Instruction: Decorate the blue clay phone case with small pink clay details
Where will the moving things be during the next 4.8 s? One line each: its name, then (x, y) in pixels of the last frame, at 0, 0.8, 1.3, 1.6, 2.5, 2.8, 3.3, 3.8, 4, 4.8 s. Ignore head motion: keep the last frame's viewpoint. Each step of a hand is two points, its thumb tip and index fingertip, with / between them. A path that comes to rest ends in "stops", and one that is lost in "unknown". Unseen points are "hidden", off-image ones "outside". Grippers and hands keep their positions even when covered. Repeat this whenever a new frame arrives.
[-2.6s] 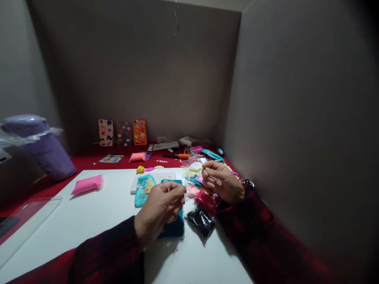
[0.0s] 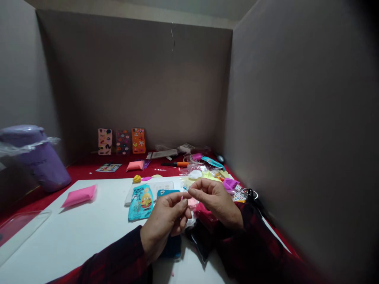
left hand: (196, 198)/(194, 201) (191, 199)/(190, 204) (189, 197)/(189, 205) (191, 198)/(190, 205) (191, 199)/(192, 205) (189, 197)/(189, 205) (190, 196)/(190, 205) (188, 197)/(189, 207) (188, 197)/(190, 207) (187, 197)/(188, 203)
right hand: (188, 189)/(191, 194) (189, 192)/(191, 197) (189, 194)/(190, 200) (189, 194)/(191, 200) (188, 195)/(190, 201) (188, 193)/(189, 202) (188, 195)/(189, 198) (189, 198)/(185, 200) (190, 198)/(186, 201) (192, 193)/(191, 200)

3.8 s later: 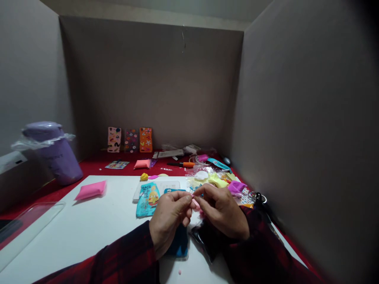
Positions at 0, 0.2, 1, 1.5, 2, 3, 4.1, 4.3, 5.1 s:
left hand: (197, 196)/(198, 206) (196, 196)/(198, 206) (196, 196)/(196, 202) (195, 197)/(195, 203) (198, 198)/(197, 203) (197, 197)/(197, 204) (195, 197)/(196, 199) (193, 194)/(195, 199) (191, 195)/(193, 197)
right hand: (197, 198)/(193, 199) (198, 198)/(194, 200) (201, 193)/(199, 199) (197, 192)/(198, 197) (196, 194)/(197, 199) (197, 190)/(200, 198) (203, 187)/(204, 185) (208, 181)/(203, 182) (204, 184)/(209, 189)

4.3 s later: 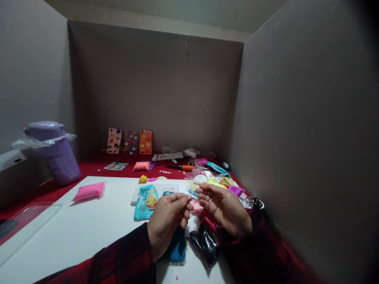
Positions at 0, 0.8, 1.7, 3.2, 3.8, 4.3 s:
right hand: (207, 185)/(202, 185) (203, 188)/(208, 193) (209, 183)/(206, 179) (210, 177)/(204, 184) (207, 179)/(204, 188) (202, 186)/(201, 191)

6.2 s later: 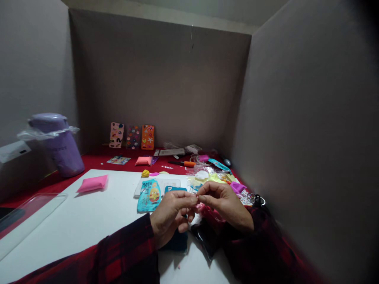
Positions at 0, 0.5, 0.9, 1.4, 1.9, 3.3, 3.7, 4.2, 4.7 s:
left hand: (201, 199)/(198, 202) (199, 197)/(197, 203) (199, 194)/(198, 203) (199, 196)/(196, 204) (197, 196)/(195, 200) (199, 197)/(195, 201) (198, 197)/(195, 201) (193, 193)/(192, 197) (192, 191)/(189, 194)
right hand: (196, 196)/(198, 198) (197, 194)/(199, 198) (196, 195)/(198, 198) (195, 195)/(198, 201) (203, 182)/(205, 194) (203, 185)/(205, 188) (203, 185)/(204, 188) (194, 189)/(200, 197) (192, 191)/(197, 198)

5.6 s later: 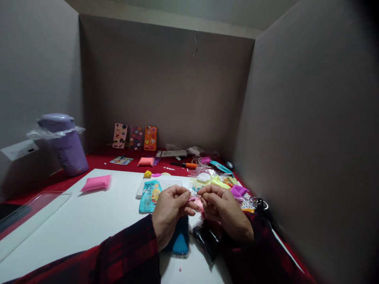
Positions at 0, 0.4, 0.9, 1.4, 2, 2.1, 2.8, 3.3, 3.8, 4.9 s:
left hand: (196, 192)/(191, 194) (192, 189)/(188, 191) stops
right hand: (201, 196)/(200, 195) (194, 199)/(198, 200) (192, 198)/(191, 199) (191, 195)/(191, 198) (190, 194)/(191, 198) (190, 194)/(191, 199) (189, 194)/(188, 200) (190, 192)/(190, 201) (191, 196)/(189, 200) (190, 195)/(191, 202)

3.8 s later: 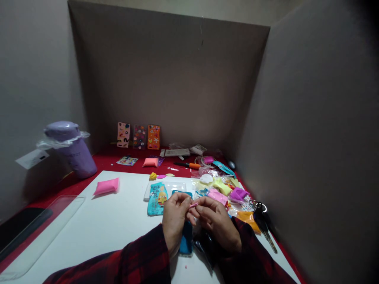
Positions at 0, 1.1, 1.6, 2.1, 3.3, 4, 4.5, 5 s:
small pink clay piece: (194, 205) (194, 205) (197, 202) stops
left hand: (195, 195)/(191, 200) (197, 197)/(193, 202) (193, 193)/(194, 204) (200, 199)/(196, 203) (199, 198)/(200, 200) (202, 199)/(198, 207) stops
right hand: (196, 206)/(194, 207) (195, 205)/(196, 210) (198, 203)/(200, 206) (200, 201)/(201, 205) (201, 203)/(202, 206) stops

